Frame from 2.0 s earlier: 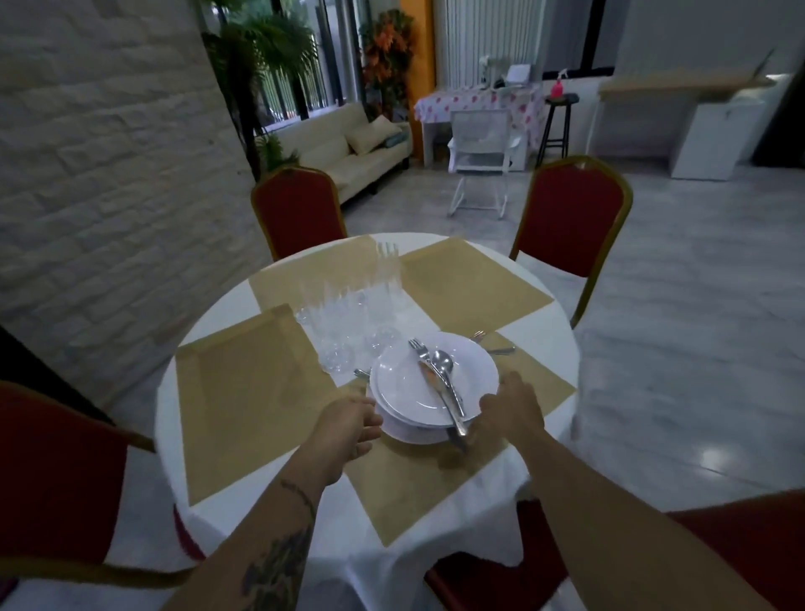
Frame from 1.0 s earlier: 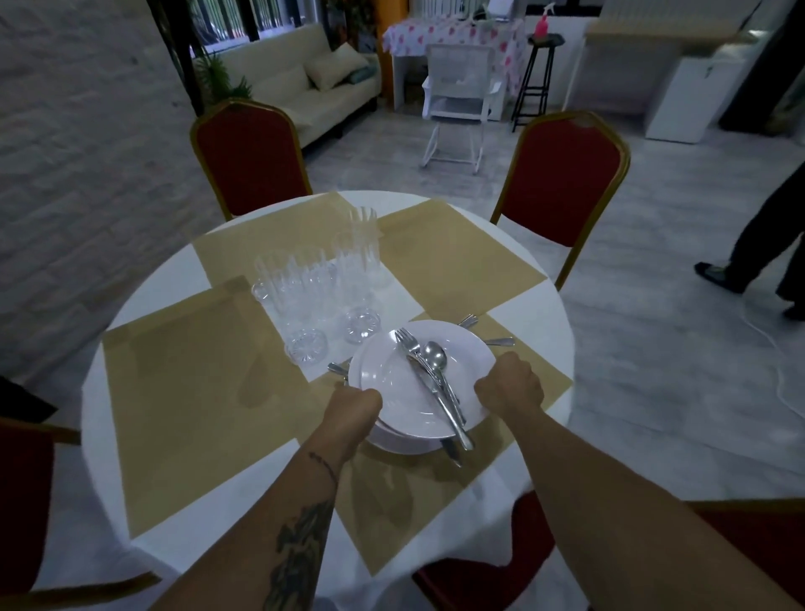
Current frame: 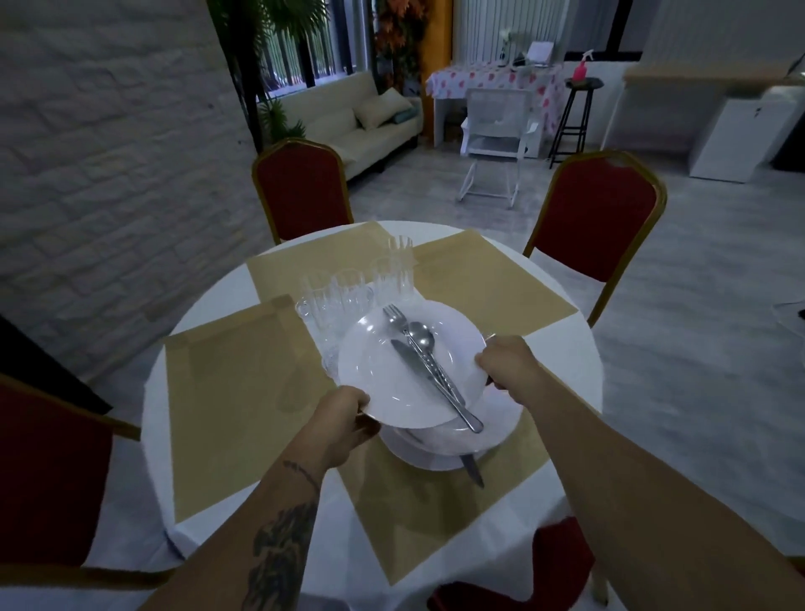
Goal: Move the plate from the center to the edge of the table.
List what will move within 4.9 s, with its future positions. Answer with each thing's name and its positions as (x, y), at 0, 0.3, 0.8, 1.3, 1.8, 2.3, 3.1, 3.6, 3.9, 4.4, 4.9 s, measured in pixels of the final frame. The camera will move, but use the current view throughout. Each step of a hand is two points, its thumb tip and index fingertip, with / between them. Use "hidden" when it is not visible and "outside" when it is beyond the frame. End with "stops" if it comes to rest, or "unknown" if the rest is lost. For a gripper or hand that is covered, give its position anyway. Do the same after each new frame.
white plate: (413, 363) (325, 362) (244, 403) (250, 400) (244, 420) (246, 417) (245, 406) (227, 394) stops
white plate: (472, 418) (472, 418) (472, 418) (472, 418) (472, 418) (472, 418) (472, 418) (472, 418) (472, 418) (447, 398) (406, 340)
silver knife, fork and spoon set: (428, 363) (340, 359) (260, 404) (263, 394) (241, 323) (232, 340) stops
left hand: (368, 403)/(374, 394) (268, 420)/(277, 401) (171, 442)/(180, 434) (176, 411)/(188, 405) (167, 410)/(185, 407) (173, 398)/(183, 394) (154, 411)/(168, 404) (171, 371)/(187, 358) (283, 372)/(293, 364) (381, 392)/(384, 380) (362, 341)/(366, 341)
right hand: (487, 362)/(482, 360) (391, 342)/(392, 331) (233, 415)/(242, 411) (236, 397)/(235, 398) (215, 322)/(206, 324) (209, 325)/(218, 324) (272, 377)/(282, 366) (292, 360)/(286, 353) (404, 346)/(395, 337) (499, 374)/(506, 371) (470, 316)/(466, 315)

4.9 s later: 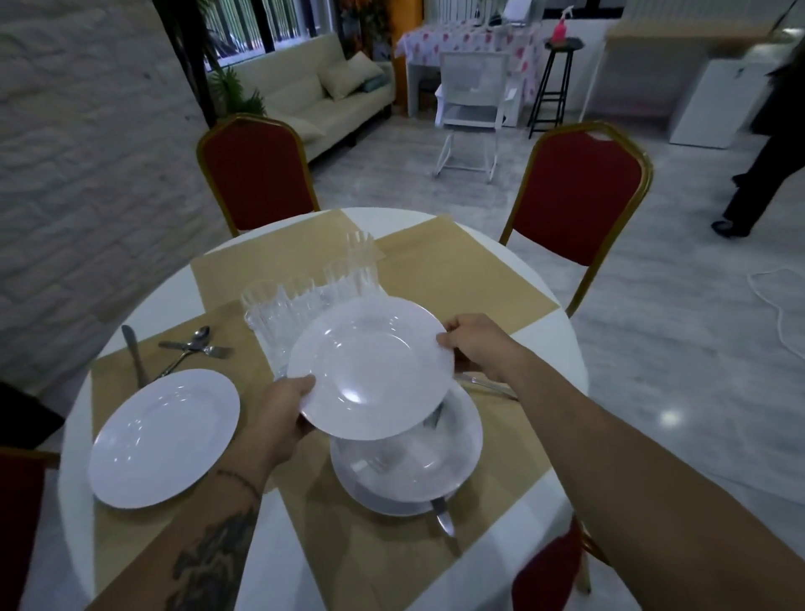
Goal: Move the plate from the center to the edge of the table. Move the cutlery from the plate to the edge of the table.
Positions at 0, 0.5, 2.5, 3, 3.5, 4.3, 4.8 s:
white plate: (371, 367) (307, 399) (425, 307) (426, 281) (437, 277) stops
white plate: (413, 447) (413, 447) (413, 447) (413, 447) (413, 447) (389, 385) (292, 412)
silver knife, fork and spoon set: (468, 384) (432, 386) (512, 323) (489, 312) stops
silver knife, fork and spoon set: hidden hidden hidden hidden hidden (424, 487) (411, 467)
left hand: (316, 377)/(322, 375) (249, 428)/(245, 422) (400, 327)/(397, 325) (415, 303)/(405, 300) (411, 318)/(413, 312) (317, 416)/(318, 409) (218, 456)/(223, 448)
right hand: (442, 341)/(437, 340) (445, 375)/(428, 346) (516, 307)/(510, 307) (481, 294)/(482, 294) (481, 347)/(478, 346) (441, 391)/(440, 390) (417, 462)/(424, 464)

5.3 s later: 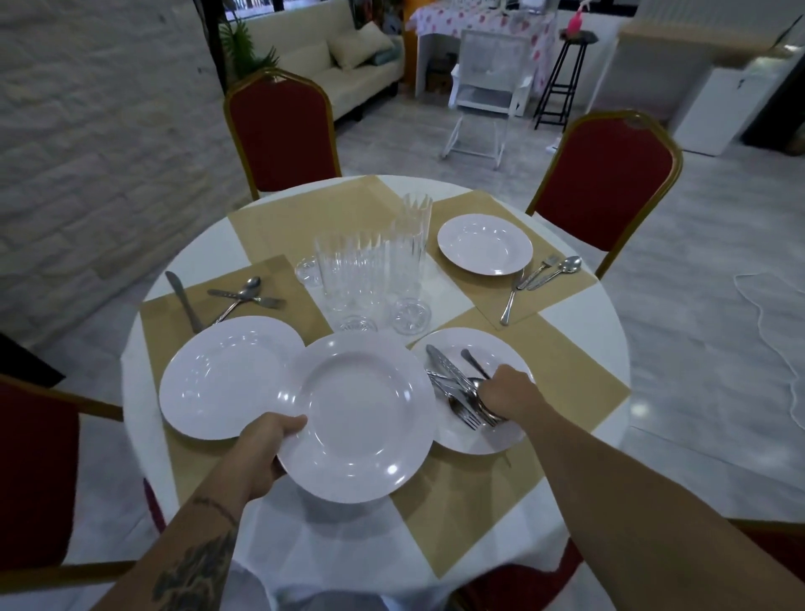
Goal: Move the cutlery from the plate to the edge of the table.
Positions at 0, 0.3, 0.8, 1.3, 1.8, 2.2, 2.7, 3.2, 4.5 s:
white plate: (355, 416) (347, 425) (345, 435) (352, 433) (351, 420) (267, 387) (197, 244) (263, 223) (291, 214)
silver knife, fork and spoon set: (470, 383) (465, 377) (477, 360) (501, 335) (469, 350) (387, 345) (253, 209) (320, 201) (363, 218)
left hand: (308, 424)/(308, 422) (303, 429)/(306, 428) (299, 438)/(303, 436) (299, 442)/(300, 432) (299, 436)/(299, 432) (209, 400)/(210, 400) (150, 245)/(160, 246) (231, 221)/(238, 230) (244, 247)/(253, 238)
right hand: (484, 384)/(490, 387) (461, 382)/(466, 376) (475, 357)/(475, 364) (491, 323)/(493, 335) (458, 339)/(456, 352) (378, 332)/(376, 345) (259, 205)/(250, 209) (317, 202)/(324, 207) (364, 136)/(362, 128)

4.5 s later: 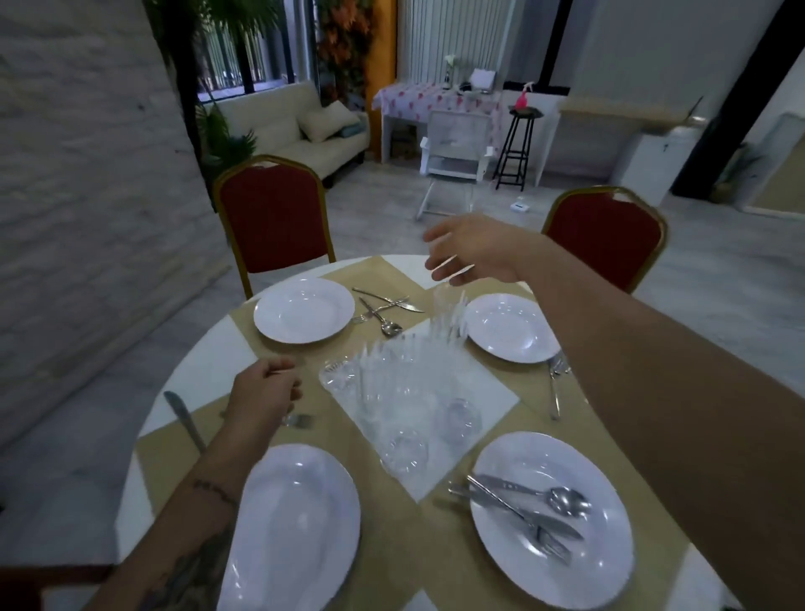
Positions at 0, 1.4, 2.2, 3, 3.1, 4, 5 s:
white plate: (550, 518) (550, 518) (550, 518) (550, 518) (550, 518) (550, 518) (572, 524)
silver knife, fork and spoon set: (526, 509) (540, 528) (533, 515) (527, 529) (527, 528) (523, 531) (632, 570)
left hand: (289, 380)/(298, 367) (510, 559)/(503, 494) (523, 561)/(519, 536) (515, 557)/(515, 537) (516, 561)/(514, 542) (492, 582)/(470, 537) (542, 590)/(548, 551)
right hand: (432, 255)/(424, 244) (569, 545)/(558, 519) (589, 550)/(587, 528) (562, 558)/(542, 542) (559, 560)/(540, 538) (528, 543)/(530, 526) (644, 558)/(641, 561)

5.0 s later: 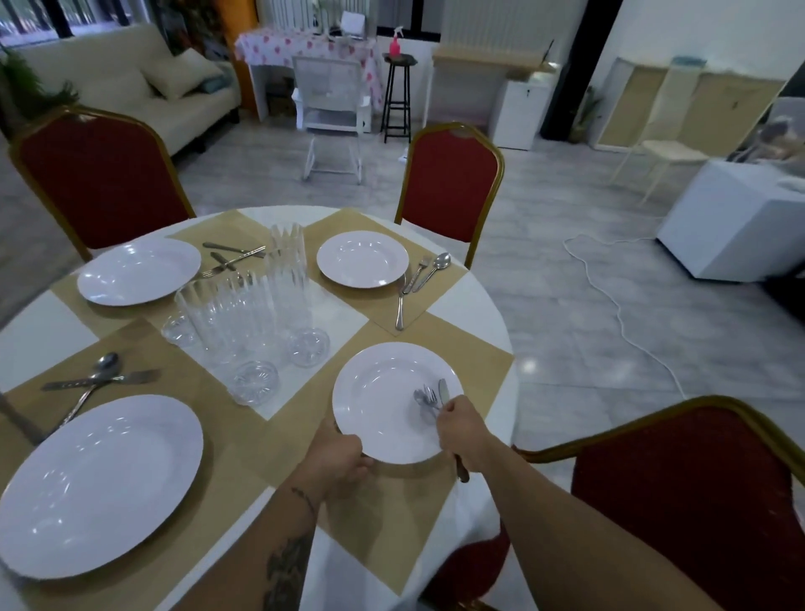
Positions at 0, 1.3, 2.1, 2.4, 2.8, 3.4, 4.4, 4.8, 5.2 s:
white plate: (398, 402) (429, 382) stops
silver knife, fork and spoon set: (449, 426) (364, 482) (368, 472) (371, 466) (371, 477) (378, 493) stops
left hand: (360, 451)/(370, 423) (344, 488)/(351, 484) (340, 507)/(347, 497) (339, 494)/(337, 479) (360, 506)/(355, 483) (368, 520)/(355, 502) (370, 530)/(349, 495) stops
right hand: (442, 409)/(442, 412) (370, 492)/(365, 477) (382, 476)/(383, 474) (403, 467)/(398, 454) (386, 468)/(385, 465) (390, 475)/(388, 476) (392, 488)/(398, 460) (399, 492)/(400, 460) (397, 487)/(399, 453)

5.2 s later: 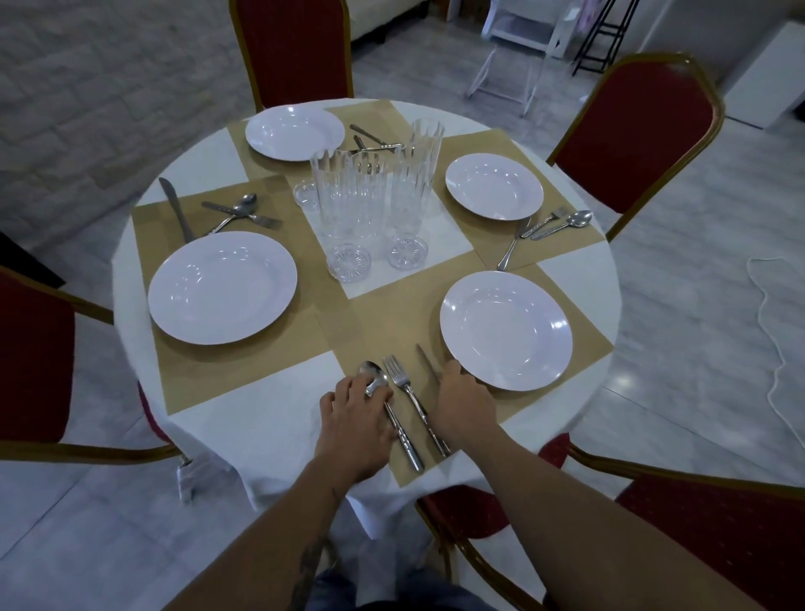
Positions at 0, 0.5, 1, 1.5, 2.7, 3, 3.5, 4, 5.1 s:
left hand: (394, 425)/(390, 391) (400, 430)/(388, 390) (401, 432)/(388, 392) (398, 434)/(386, 396) (409, 422)/(419, 401) (390, 440)/(398, 425) (388, 448)/(398, 426) (412, 390)/(429, 377) (470, 363)/(455, 338)
right hand: (434, 404)/(448, 377) (431, 393)/(439, 387) (444, 393)/(448, 383) (424, 409)/(422, 390) (475, 415)/(464, 403) (465, 414)/(460, 403) (454, 410)/(458, 397) (541, 379)/(535, 357) (556, 392)/(544, 377)

